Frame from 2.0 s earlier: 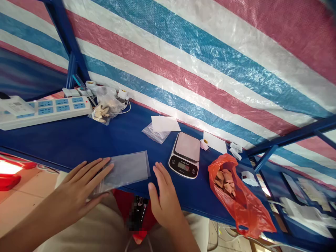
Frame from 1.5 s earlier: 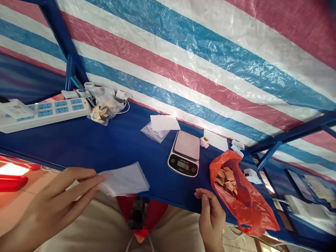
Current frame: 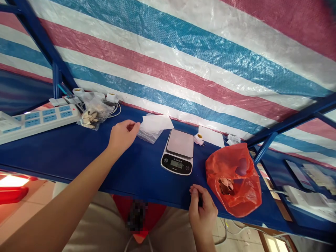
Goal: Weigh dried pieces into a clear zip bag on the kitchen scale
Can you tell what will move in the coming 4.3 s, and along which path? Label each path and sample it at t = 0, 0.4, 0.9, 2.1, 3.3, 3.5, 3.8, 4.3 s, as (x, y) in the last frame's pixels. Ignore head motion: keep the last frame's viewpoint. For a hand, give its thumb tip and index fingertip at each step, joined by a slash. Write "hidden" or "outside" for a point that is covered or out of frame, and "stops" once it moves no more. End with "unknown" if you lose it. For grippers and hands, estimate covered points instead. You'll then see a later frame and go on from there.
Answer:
clear zip bag for dried pieces: (95, 114) (95, 114) (95, 114) (109, 109) (119, 131) (117, 133) (164, 171) (269, 227)
left hand: (142, 124)/(141, 128) (160, 131)/(160, 124) (154, 130)/(156, 124) (108, 119)/(97, 104) (123, 136)/(119, 120) (125, 140)/(119, 123) (170, 185)/(175, 149) outside/(275, 191)
right hand: (196, 190)/(193, 188) (195, 190)/(192, 187) (194, 191)/(192, 187) (195, 191)/(192, 188) (194, 191)/(191, 188) (194, 191)/(192, 189) (191, 188)/(171, 177) (272, 248)/(248, 211)

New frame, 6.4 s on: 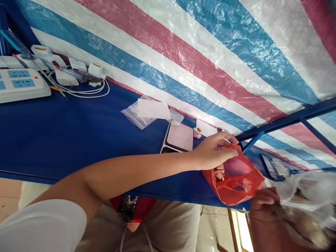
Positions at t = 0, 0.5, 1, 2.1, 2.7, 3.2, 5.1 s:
clear zip bag for dried pieces: (304, 206) (253, 177) (258, 182) (234, 166) (233, 166) (233, 164) hidden
red plastic bag: (233, 176) (223, 174) (227, 175) (228, 180) (229, 179) (228, 179) (216, 174)
left hand: (239, 154)/(238, 147) (230, 138)/(230, 137) (244, 151)/(244, 145) (228, 167)/(233, 162) (230, 157)/(232, 158) (234, 157)/(234, 158) (239, 154)/(229, 149)
right hand: (319, 218)/(301, 188) (256, 186)/(254, 167) (261, 188)/(264, 179) (227, 168)/(228, 159) (233, 166)/(235, 156) (239, 160)/(239, 159) unknown

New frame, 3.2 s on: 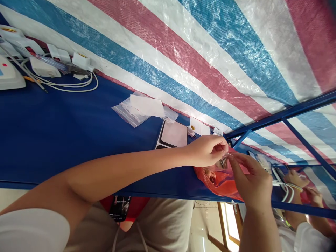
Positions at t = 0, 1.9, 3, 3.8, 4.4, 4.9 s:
clear zip bag for dried pieces: (225, 160) hidden (109, 179) (129, 183) (161, 148) (166, 154)
clear zip bag: hidden hidden (118, 151) (102, 154) (99, 152) (92, 154)
red plastic bag: (220, 175) (208, 170) (213, 173) stops
left hand: (226, 154)/(226, 155) (232, 151)/(222, 146) (96, 163)/(97, 157) (97, 151)/(93, 129) (117, 160)/(111, 130) (124, 159)/(126, 138)

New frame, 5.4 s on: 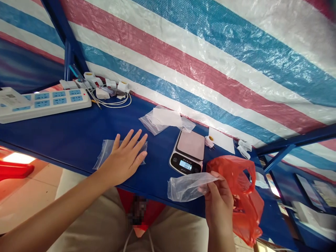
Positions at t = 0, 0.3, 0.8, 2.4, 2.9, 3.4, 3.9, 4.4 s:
clear zip bag for dried pieces: (190, 186) (186, 191) (185, 193) (188, 198) (191, 197) (170, 183) (138, 154) (141, 148)
clear zip bag: (118, 154) (117, 154) (118, 155) hidden (156, 122) (154, 120) stops
left hand: (146, 154)/(147, 138) (149, 153)/(147, 136) (151, 158)/(152, 139) unknown
right hand: (208, 176)/(212, 173) (205, 181)/(207, 178) (206, 182)/(208, 179) (204, 184)/(207, 180) (207, 183)/(209, 180) (189, 169)/(192, 168) (165, 160)/(166, 151) (118, 157)/(133, 139)

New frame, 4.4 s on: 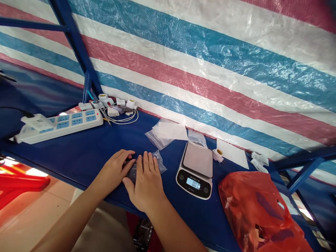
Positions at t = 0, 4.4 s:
clear zip bag for dried pieces: (147, 165) (165, 138)
left hand: (134, 159)/(135, 154) (164, 137)/(163, 141)
right hand: (124, 176)/(140, 156) (213, 213)/(213, 205)

